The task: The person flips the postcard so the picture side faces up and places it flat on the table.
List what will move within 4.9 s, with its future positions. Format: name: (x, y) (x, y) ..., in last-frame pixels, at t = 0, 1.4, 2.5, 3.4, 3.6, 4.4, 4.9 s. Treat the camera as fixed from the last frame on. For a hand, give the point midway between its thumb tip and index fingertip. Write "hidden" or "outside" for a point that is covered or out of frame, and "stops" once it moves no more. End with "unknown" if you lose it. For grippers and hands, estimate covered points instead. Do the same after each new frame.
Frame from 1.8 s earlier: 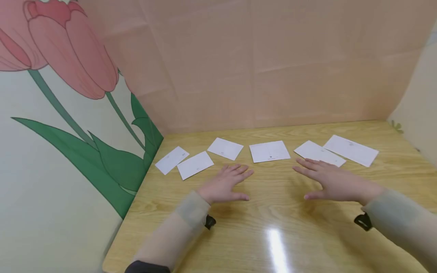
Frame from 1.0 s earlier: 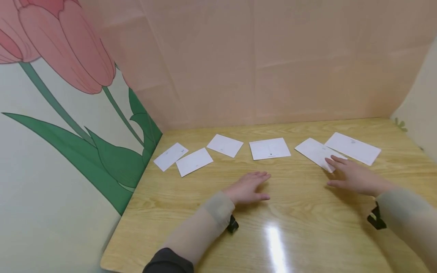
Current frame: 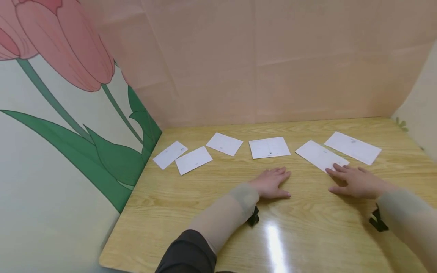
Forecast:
blue-bordered postcard with four Chinese characters: (322, 157) (289, 179) (264, 185) (266, 188) (265, 189) (266, 193) (266, 193)
left hand: (300, 184) (283, 184) (259, 190) stops
right hand: (335, 180) (313, 200) (290, 203) (284, 187) (283, 185) (285, 190) (284, 189)

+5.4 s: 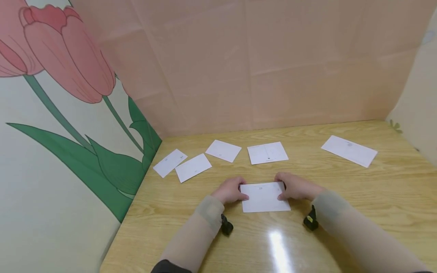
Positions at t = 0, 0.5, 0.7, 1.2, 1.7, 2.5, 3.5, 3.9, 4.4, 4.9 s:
blue-bordered postcard with four Chinese characters: (264, 197) (265, 197) (265, 197) (265, 193) (263, 189) (262, 184) (261, 189) stops
left hand: (256, 193) (255, 188) (255, 187) (255, 183) (254, 181) (254, 185) (255, 200) (255, 203) stops
right hand: (284, 192) (286, 188) (286, 187) (288, 183) (289, 181) (291, 184) (287, 199) (287, 201) stops

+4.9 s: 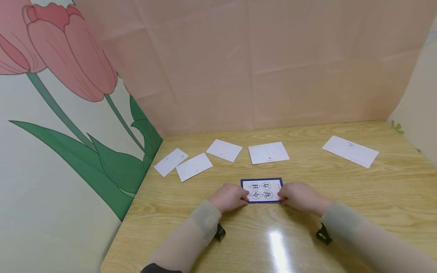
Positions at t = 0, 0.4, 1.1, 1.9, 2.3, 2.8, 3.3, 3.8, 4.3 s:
blue-bordered postcard with four Chinese characters: (262, 190) (263, 190) (262, 190) (263, 193) (262, 195) (264, 196) (266, 198) (273, 198) (280, 195)
left hand: (258, 204) (257, 204) (257, 203) (258, 197) (265, 199) (268, 198) (269, 197) (274, 196) (278, 191)
right hand: (290, 203) (289, 202) (285, 199) (283, 211) (279, 217) (278, 218) (278, 209) (277, 207) (283, 206)

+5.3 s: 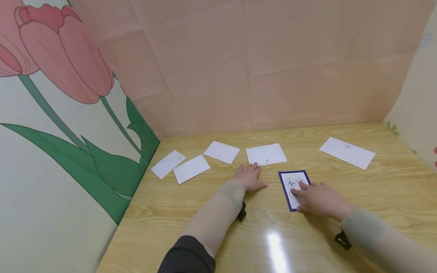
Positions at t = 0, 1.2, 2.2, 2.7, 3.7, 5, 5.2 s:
blue-bordered postcard with four Chinese characters: (298, 190) (304, 183) (303, 171) (299, 163) (297, 159) stops
white postcard with text and green stripe: (266, 155) (265, 169) (263, 182) (263, 183) (261, 192) stops
left hand: (273, 175) (268, 188) (264, 201) (264, 203) (261, 215) unknown
right hand: (301, 202) (308, 194) (306, 180) (302, 172) (301, 166) (296, 163) (290, 170)

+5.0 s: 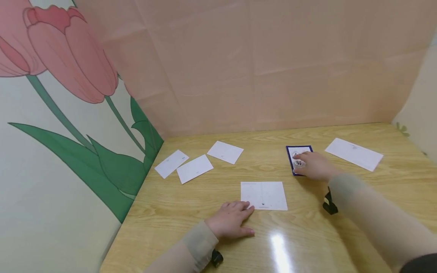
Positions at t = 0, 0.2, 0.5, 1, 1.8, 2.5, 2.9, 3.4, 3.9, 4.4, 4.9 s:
right hand: (301, 164) (294, 171) (286, 184) (284, 188) (284, 189) (283, 191) (283, 191) (283, 190) (282, 190) (282, 191) (283, 187)

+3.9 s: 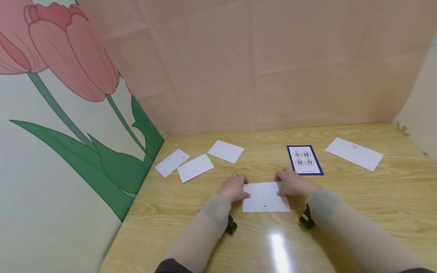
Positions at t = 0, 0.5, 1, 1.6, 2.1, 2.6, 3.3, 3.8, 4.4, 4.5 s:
white postcard with text and green stripe: (266, 196) (265, 197) (265, 196) (264, 194) (264, 188) (263, 182) (261, 182) (262, 186) (262, 191) (262, 192)
left hand: (257, 190) (257, 190) (256, 188) (255, 183) (254, 178) (254, 175) (253, 184) (253, 191) (255, 201) (255, 202)
right hand: (283, 189) (283, 190) (284, 186) (285, 183) (286, 176) (286, 174) (288, 183) (289, 191) (290, 202) (291, 203)

